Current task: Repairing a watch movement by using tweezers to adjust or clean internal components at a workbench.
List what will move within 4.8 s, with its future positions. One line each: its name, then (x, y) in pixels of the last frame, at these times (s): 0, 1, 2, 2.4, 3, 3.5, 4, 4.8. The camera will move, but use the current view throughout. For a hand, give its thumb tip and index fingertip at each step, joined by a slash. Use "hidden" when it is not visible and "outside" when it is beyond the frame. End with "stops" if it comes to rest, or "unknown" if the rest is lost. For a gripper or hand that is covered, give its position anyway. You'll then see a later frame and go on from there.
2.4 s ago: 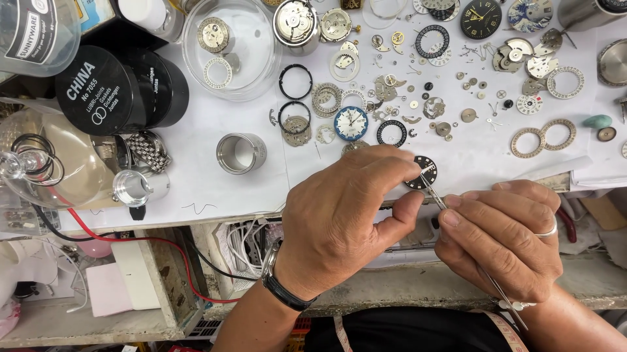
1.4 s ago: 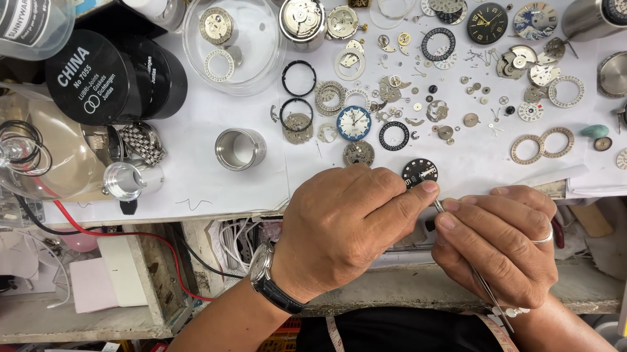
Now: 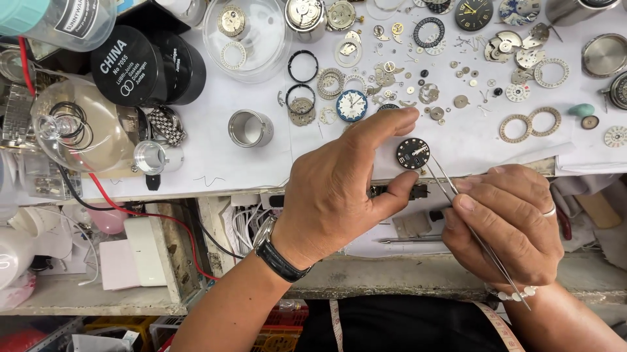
black-dial watch movement: (412, 154) (403, 162) (414, 165) (406, 164) (413, 158) (413, 155) (412, 154) (410, 160)
steel tweezers: (477, 235) hidden (504, 234) (507, 233) (510, 262) (469, 238) (466, 234) (520, 250)
left hand: (411, 170)/(405, 119) (413, 175)/(388, 144) (422, 176)/(387, 134) (402, 177)/(387, 125) (411, 171)/(395, 130) (411, 168)/(397, 130) (411, 167)/(399, 132) (410, 172)/(389, 128)
right hand: (452, 210)/(461, 203) (549, 317)/(515, 298) (475, 211)/(490, 192) (480, 214)/(496, 195) (472, 222)/(483, 201) (439, 205)/(441, 198) (440, 203)/(436, 195) (492, 240)/(501, 206)

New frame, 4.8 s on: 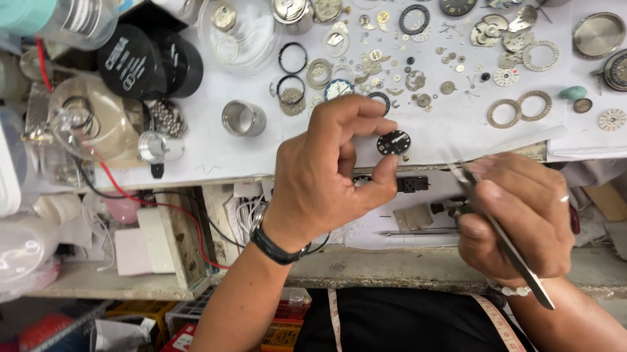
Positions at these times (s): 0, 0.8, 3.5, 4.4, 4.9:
black-dial watch movement: (393, 143) (390, 138) (404, 131) stops
steel tweezers: (502, 233) (524, 224) (400, 193) (485, 211) (519, 209)
left hand: (396, 156)/(371, 111) (385, 155)/(368, 113) (355, 347)/(387, 344) (344, 227)/(320, 201) (413, 158)/(389, 112)
right hand: (475, 223)/(485, 189) (498, 217)/(509, 182) (363, 159)/(368, 154) (461, 177)/(460, 179) (486, 176)/(497, 175)

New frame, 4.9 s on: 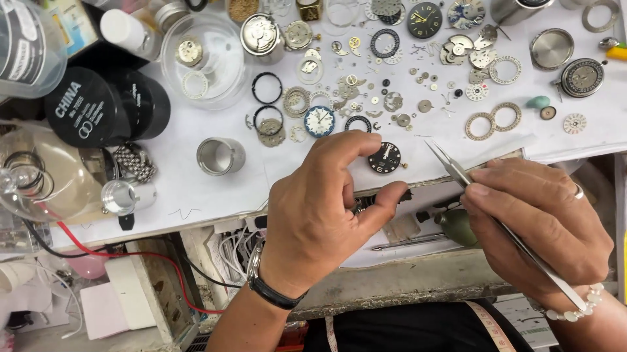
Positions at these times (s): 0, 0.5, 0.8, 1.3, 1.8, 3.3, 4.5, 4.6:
steel tweezers: (506, 226) (521, 204) (485, 229) (522, 213) (498, 230) (455, 233) (444, 227) (445, 227)
left hand: (396, 184)/(368, 145) (385, 177)/(366, 142) (384, 178)/(364, 143) (386, 176)/(367, 143) (380, 172)/(354, 154) (382, 171)/(359, 131) (390, 168)/(360, 129) (389, 168)/(360, 129)
right hand: (469, 194)/(480, 194) (480, 185)/(484, 173) (462, 210)/(463, 202) (475, 190)/(491, 176) (465, 208)/(463, 198) (440, 222)/(430, 217) (435, 220)/(422, 214) (436, 220)/(423, 215)

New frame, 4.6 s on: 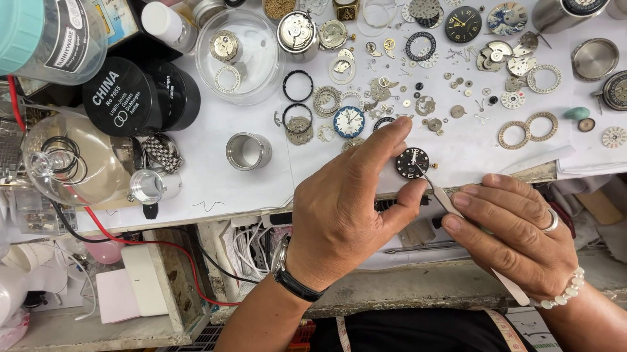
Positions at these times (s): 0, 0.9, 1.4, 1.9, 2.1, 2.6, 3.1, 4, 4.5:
steel tweezers: (473, 235) (481, 240) (475, 236) (473, 234) (473, 234) (504, 246) (476, 237) stops
left hand: (420, 171)/(400, 131) (421, 170)/(400, 130) (421, 169)/(399, 131) (421, 168)/(398, 132) (421, 167)/(399, 131) (420, 169)/(400, 132) (430, 182)/(400, 131) stops
right hand: (463, 227)/(451, 221) (463, 227)/(459, 224) (456, 221)/(451, 219) (456, 221)/(452, 218) (456, 219)/(452, 217) (483, 239)/(493, 220) (458, 220)/(456, 214) (450, 219)/(452, 214) (449, 219)/(450, 215)

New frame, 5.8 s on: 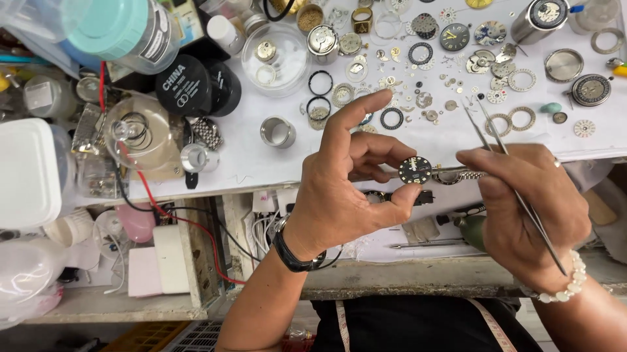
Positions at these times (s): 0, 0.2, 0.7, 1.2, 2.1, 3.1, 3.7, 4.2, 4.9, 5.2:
black-dial watch movement: (414, 170) (422, 188) (419, 204) (416, 203) (419, 201) (432, 204) (411, 208) (431, 186) (422, 147) (414, 144)
steel tweezers: (517, 188) (501, 197) (510, 224) (506, 232) (505, 216) (510, 237) (573, 277) (561, 262) (503, 220) (487, 216)
left hand: (415, 193)/(384, 99) (417, 207)/(385, 99) (413, 224)/(381, 104) (402, 221)/(378, 114) (410, 230)/(372, 110) (432, 235)/(395, 122) (406, 225)/(389, 115) (428, 207)/(405, 124) (410, 164)/(428, 99) (414, 162)/(405, 99)
right hand: (484, 180)/(477, 157) (448, 186)/(450, 175) (449, 209)/(449, 199) (440, 208)/(452, 204) (442, 193)/(449, 192) (454, 209)/(463, 214) (514, 242)/(521, 234) (502, 224)/(511, 210) (464, 191)/(473, 184) (455, 191)/(462, 183)

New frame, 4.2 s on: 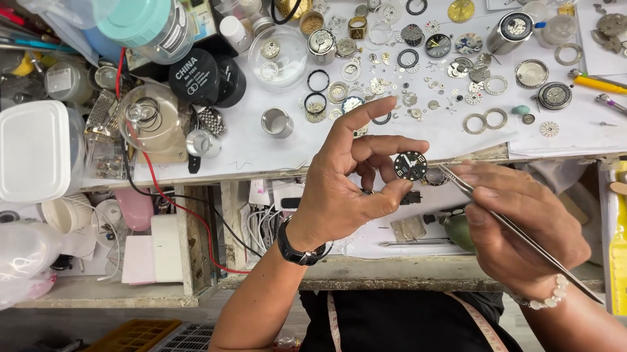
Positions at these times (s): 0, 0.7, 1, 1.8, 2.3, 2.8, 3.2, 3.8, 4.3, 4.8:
black-dial watch movement: (410, 165) (406, 137) (399, 134) (398, 134) (399, 133) (399, 133) (400, 134) (401, 136) stops
steel tweezers: (521, 235) (476, 204) (462, 200) (451, 197) (450, 197) (450, 199) (450, 199) (467, 198) (455, 178) (451, 168)
left hand: (407, 185)/(389, 109) (396, 155)/(410, 92) (400, 154)/(391, 91) (399, 149)/(390, 92) (399, 146)/(388, 93) (400, 148)/(389, 93) (400, 149)/(388, 92) (402, 151)/(391, 93) (407, 161)/(371, 84) (402, 155)/(374, 76)
right hand: (473, 203)/(480, 190) (443, 179)/(450, 172) (435, 180)/(441, 171) (428, 169)/(429, 170) (423, 177)/(426, 171) (423, 182)/(424, 173) (425, 180)/(424, 172) (440, 179)/(448, 169) (415, 152)/(423, 148) (416, 148)/(422, 141)

